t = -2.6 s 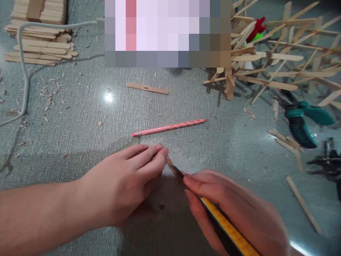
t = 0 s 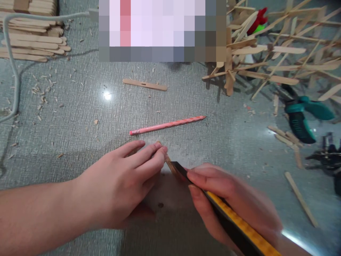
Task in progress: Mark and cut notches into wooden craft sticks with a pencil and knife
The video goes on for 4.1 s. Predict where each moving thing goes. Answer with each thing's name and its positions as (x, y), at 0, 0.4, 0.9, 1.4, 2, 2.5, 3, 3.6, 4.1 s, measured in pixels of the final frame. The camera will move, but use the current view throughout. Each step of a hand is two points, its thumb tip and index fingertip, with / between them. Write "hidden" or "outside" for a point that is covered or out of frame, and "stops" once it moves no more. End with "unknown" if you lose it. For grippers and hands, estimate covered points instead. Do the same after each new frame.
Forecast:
yellow and black utility knife: (229, 215) (226, 214) (223, 221) (235, 233) (273, 228) (275, 231) (275, 235) (253, 237) (246, 225)
wooden craft stick: (168, 160) (168, 160) (168, 160) (168, 161) (162, 161) (165, 160) (162, 157) (164, 166) (159, 169)
left hand: (156, 210)/(156, 167) (155, 213)/(156, 168) (154, 213)/(156, 167) (156, 214)/(155, 166) (158, 192)/(158, 170) (154, 179)/(164, 170) (152, 180)/(164, 176) (150, 167)/(153, 166) (149, 165)/(150, 167)
right hand: (197, 186)/(187, 181) (193, 183)/(183, 181) (195, 185)/(183, 186) (200, 195)/(186, 193) (205, 177)/(196, 167) (200, 177)/(191, 169) (199, 184)/(192, 176) (192, 189)/(184, 188) (187, 187)/(179, 186)

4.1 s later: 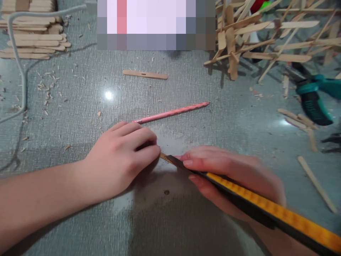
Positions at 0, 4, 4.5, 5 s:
yellow and black utility knife: (253, 201) (172, 207) (168, 203) (184, 201)
right hand: (192, 172)/(183, 169) (175, 236)/(169, 223) (174, 201)/(159, 215) unknown

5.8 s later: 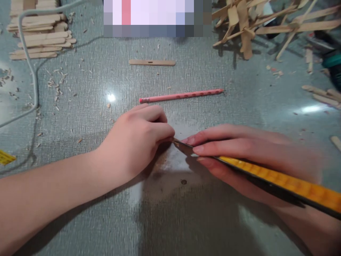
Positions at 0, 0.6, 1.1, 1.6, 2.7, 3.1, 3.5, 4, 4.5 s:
yellow and black utility knife: (261, 176) (256, 202) hidden hidden (182, 197) (327, 212) (296, 176) (271, 178) (259, 190)
wooden craft stick: (175, 141) (174, 141) (174, 141) (186, 145) (186, 140) (169, 142) (171, 148) stops
left hand: (165, 132)/(166, 146) (167, 132)/(167, 145) (166, 131)/(166, 148) (176, 140)/(170, 144) (169, 146)/(172, 153) (178, 162)/(167, 153) (177, 160)/(188, 130) (180, 160)/(189, 132) (178, 158)/(191, 132)
right hand: (200, 153)/(193, 155) (202, 167)/(184, 163) unknown

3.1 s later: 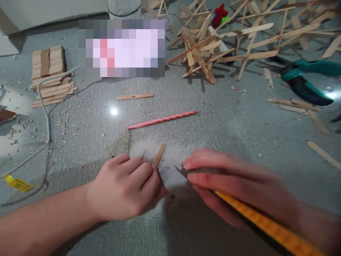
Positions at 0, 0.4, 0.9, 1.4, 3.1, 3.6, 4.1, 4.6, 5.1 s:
yellow and black utility knife: (256, 220) (240, 191) (223, 194) (217, 204) (210, 203) (209, 210) (205, 208) (206, 204) (204, 208)
wooden craft stick: (156, 163) (159, 167) (159, 167) stops
left hand: (163, 181)/(154, 173) (164, 178)/(171, 151) stops
right hand: (199, 178)/(191, 181) (186, 175)/(184, 178) (178, 174)/(170, 182) (177, 180)/(169, 183) (177, 178)/(168, 183) (175, 183)/(165, 185) (171, 178)/(163, 184) (173, 180)/(161, 184) (173, 182)/(160, 183)

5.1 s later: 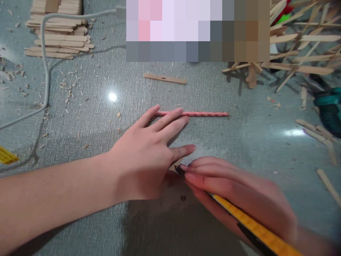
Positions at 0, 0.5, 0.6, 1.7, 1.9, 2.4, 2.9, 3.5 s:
yellow and black utility knife: (246, 223) (242, 225) (243, 223) (253, 229) (254, 231) (288, 213) (315, 208) (314, 208)
wooden craft stick: (174, 166) (175, 165) (174, 165) (173, 166) (174, 166) (176, 166) (176, 169) (185, 168)
left hand: (178, 175)/(195, 149) (179, 173)/(194, 149) (179, 174)/(194, 149) (181, 175)/(194, 148) (181, 175)/(195, 149) (179, 181)/(189, 151) (180, 161)/(192, 161) (179, 162)/(181, 164)
right hand: (193, 182)/(184, 183) (193, 182)/(187, 190) (192, 179)/(185, 186) (193, 182)/(189, 188) (195, 180)/(192, 189) (212, 178)/(213, 182) (225, 173)/(230, 174) (222, 172)/(225, 174)

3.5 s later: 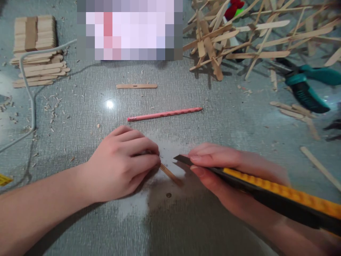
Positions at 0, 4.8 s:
wooden craft stick: (163, 168) (169, 159)
left hand: (156, 163)/(159, 164) (152, 164)/(155, 170)

